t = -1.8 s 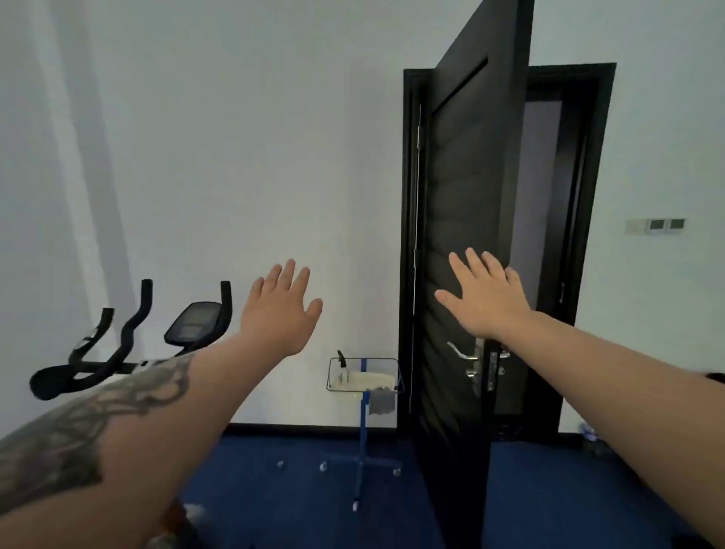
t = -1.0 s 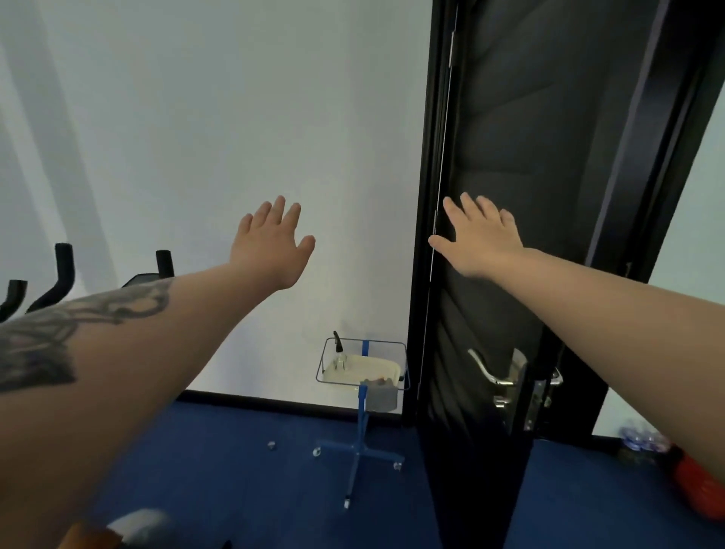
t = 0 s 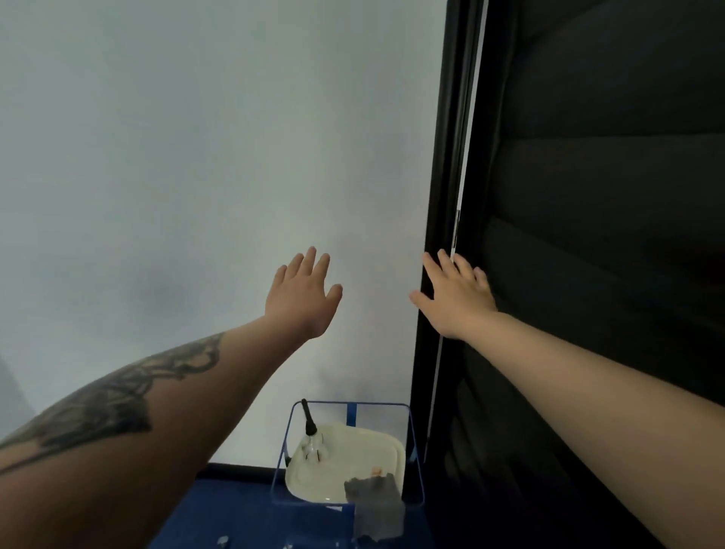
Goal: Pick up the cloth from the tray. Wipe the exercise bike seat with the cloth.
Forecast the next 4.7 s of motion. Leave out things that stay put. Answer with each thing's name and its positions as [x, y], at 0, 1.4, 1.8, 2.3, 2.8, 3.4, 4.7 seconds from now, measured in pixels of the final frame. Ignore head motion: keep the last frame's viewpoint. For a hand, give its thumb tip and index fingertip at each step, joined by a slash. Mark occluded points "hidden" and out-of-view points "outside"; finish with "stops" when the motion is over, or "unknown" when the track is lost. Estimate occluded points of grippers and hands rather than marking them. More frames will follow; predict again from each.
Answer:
gray cloth: [376, 505] [376, 505] [370, 508] [361, 449] [331, 363] [243, 361] hidden
left hand: [337, 281]/[324, 249] [336, 507]/[329, 496] [334, 505]/[329, 494] [318, 428]/[318, 414] [266, 340]/[265, 325] [169, 378]/[144, 367] unknown
right hand: [414, 287]/[428, 249] [366, 520]/[367, 502] [374, 505]/[379, 514] [354, 425]/[357, 431] [318, 328]/[320, 331] [222, 337]/[225, 336] unknown

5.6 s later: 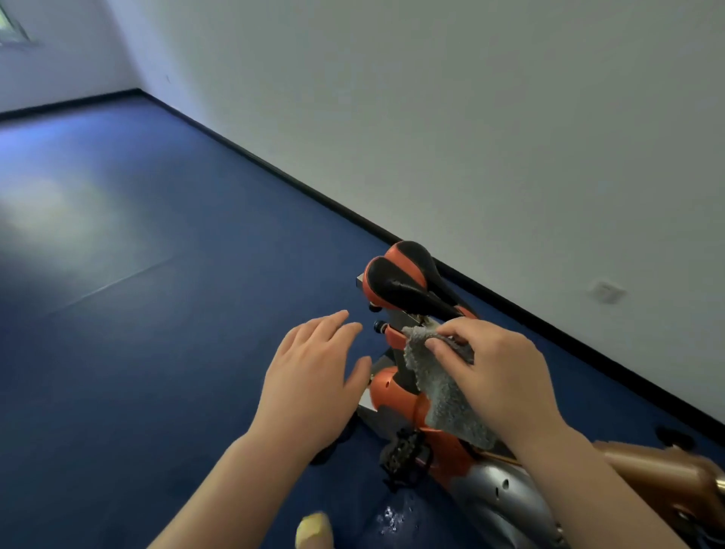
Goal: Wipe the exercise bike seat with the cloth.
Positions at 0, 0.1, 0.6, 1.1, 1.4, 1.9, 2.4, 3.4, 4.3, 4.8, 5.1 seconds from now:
gray cloth: [439, 387] [434, 369] [415, 305] [437, 269] [438, 291] [424, 274] [424, 279] [412, 261] [403, 264] [416, 273] [451, 301]
left hand: [369, 354]/[362, 317] [367, 340]/[362, 308] [368, 277]/[374, 262] [390, 290]/[382, 258] [397, 300]/[384, 266] [398, 307]/[384, 268] [390, 307]/[382, 269] [367, 299]/[369, 258] [363, 290]/[368, 257] [372, 292]/[377, 255] [393, 294]/[396, 263]
right hand: [432, 343]/[434, 344] [428, 328]/[430, 329] [414, 277]/[415, 280] [433, 287]/[435, 279] [442, 328]/[429, 300] [422, 312]/[416, 280] [431, 319]/[419, 290] [390, 279]/[395, 256] [374, 287]/[378, 262] [389, 302]/[392, 278] [436, 319]/[447, 295]

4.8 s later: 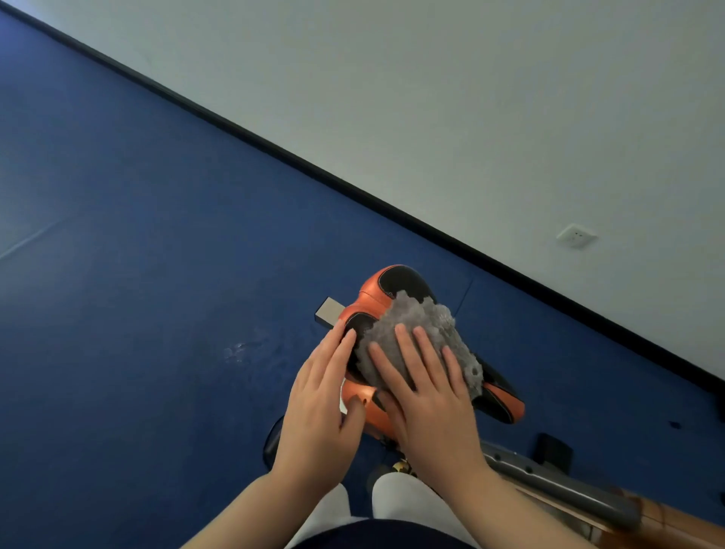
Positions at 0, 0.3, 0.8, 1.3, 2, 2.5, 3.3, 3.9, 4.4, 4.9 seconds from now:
gray cloth: [417, 331] [474, 370] [448, 333] [405, 279] [409, 284] [394, 276] [394, 260] [433, 293] [448, 323] [504, 385]
left hand: [355, 390]/[357, 327] [390, 384]/[389, 328] [400, 336]/[381, 287] [397, 335]/[374, 291] [392, 334]/[368, 293] [376, 332]/[366, 291] [392, 301]/[400, 272] [390, 302]/[399, 277] [405, 312]/[413, 287] [415, 325]/[427, 300]
right hand: [382, 388]/[380, 342] [457, 405]/[465, 357] [443, 357]/[448, 311] [404, 303]/[397, 259] [407, 315]/[405, 269] [394, 299]/[384, 264] [405, 259]/[392, 251] [433, 302]/[429, 281] [449, 324]/[450, 319] [488, 351]/[477, 361]

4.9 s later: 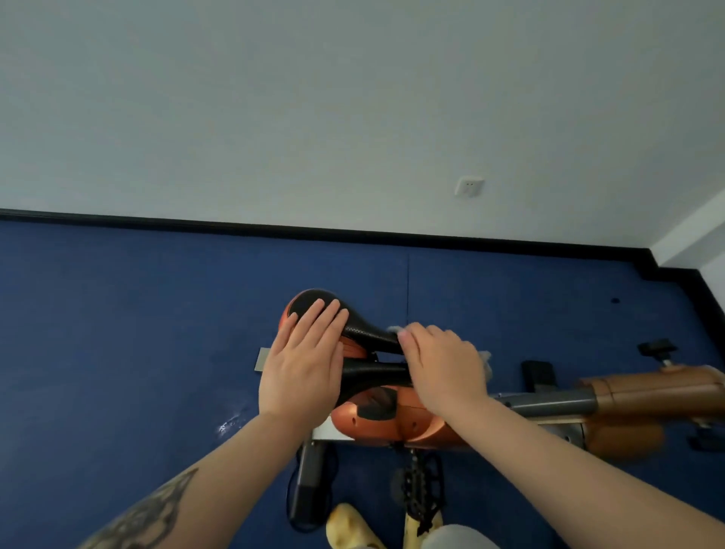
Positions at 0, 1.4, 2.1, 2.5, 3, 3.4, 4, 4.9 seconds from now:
gray cloth: [436, 351] [429, 357] [448, 356] [424, 379] [367, 386] [365, 373] [359, 371] [335, 381]
left hand: [336, 339]/[340, 311] [338, 333]/[351, 309] [339, 329]/[354, 309] [337, 329]/[354, 307] [351, 313]/[354, 313] [352, 312]/[373, 320] stops
right hand: [409, 329]/[409, 340] [403, 330]/[398, 323] [463, 351]/[474, 342] [443, 377]/[475, 377] [379, 372]/[401, 378] [352, 366]/[392, 384] [341, 362]/[388, 388] [318, 366]/[361, 401]

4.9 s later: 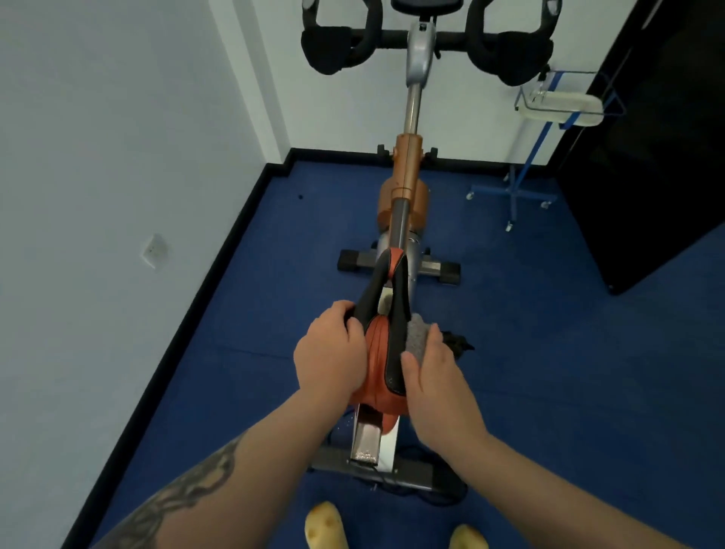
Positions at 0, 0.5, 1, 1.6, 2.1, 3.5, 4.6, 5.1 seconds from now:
gray cloth: [416, 338] [416, 334] [415, 321] [429, 351] [420, 380] [411, 379] [420, 385] [407, 337]
left hand: [348, 316]/[356, 305] [366, 316]/[384, 285] [372, 318]/[397, 299] [371, 317]/[397, 299] [372, 315]/[398, 301] [376, 313]/[403, 300] [392, 314]/[422, 322] [371, 300]/[389, 279]
right hand: [406, 349]/[430, 319] [429, 327]/[423, 316] [436, 327]/[424, 324] [440, 350]/[435, 343] [428, 375]/[456, 379] [398, 374]/[447, 387] [396, 366]/[444, 398] [387, 356]/[412, 320]

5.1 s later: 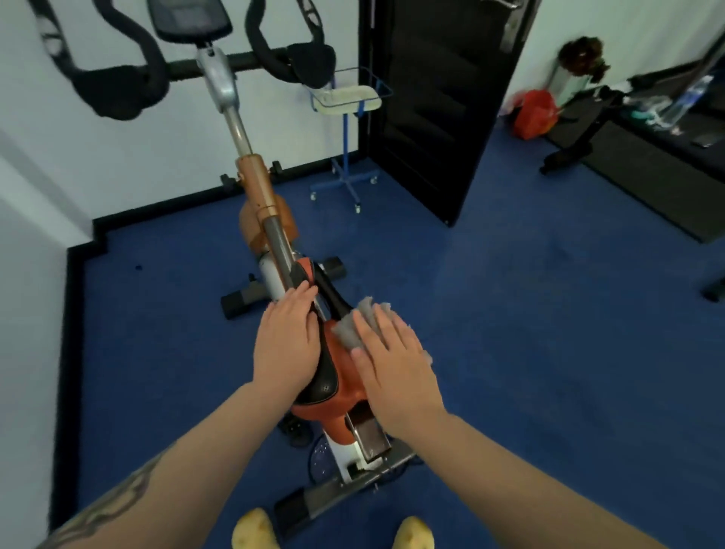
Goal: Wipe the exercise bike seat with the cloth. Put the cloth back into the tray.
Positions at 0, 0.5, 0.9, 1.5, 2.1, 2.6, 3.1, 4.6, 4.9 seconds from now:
gray cloth: [362, 324] [346, 318] [348, 327] [469, 308] [619, 189] [558, 124] [522, 84] [411, 28] [402, 31]
left hand: [311, 312]/[315, 286] [314, 339]/[313, 310] [317, 337]/[316, 307] [385, 320]/[359, 294] [560, 214]/[536, 202] [513, 138]/[496, 133] [491, 87]/[478, 84] [392, 34]/[385, 37] [384, 27]/[377, 29]
right hand: [357, 348]/[357, 309] [338, 340]/[326, 311] [345, 351]/[337, 315] [478, 308]/[456, 291] [632, 192]/[610, 178] [566, 125]/[550, 115] [528, 85]/[514, 75] [414, 29]/[405, 20] [405, 31]/[395, 24]

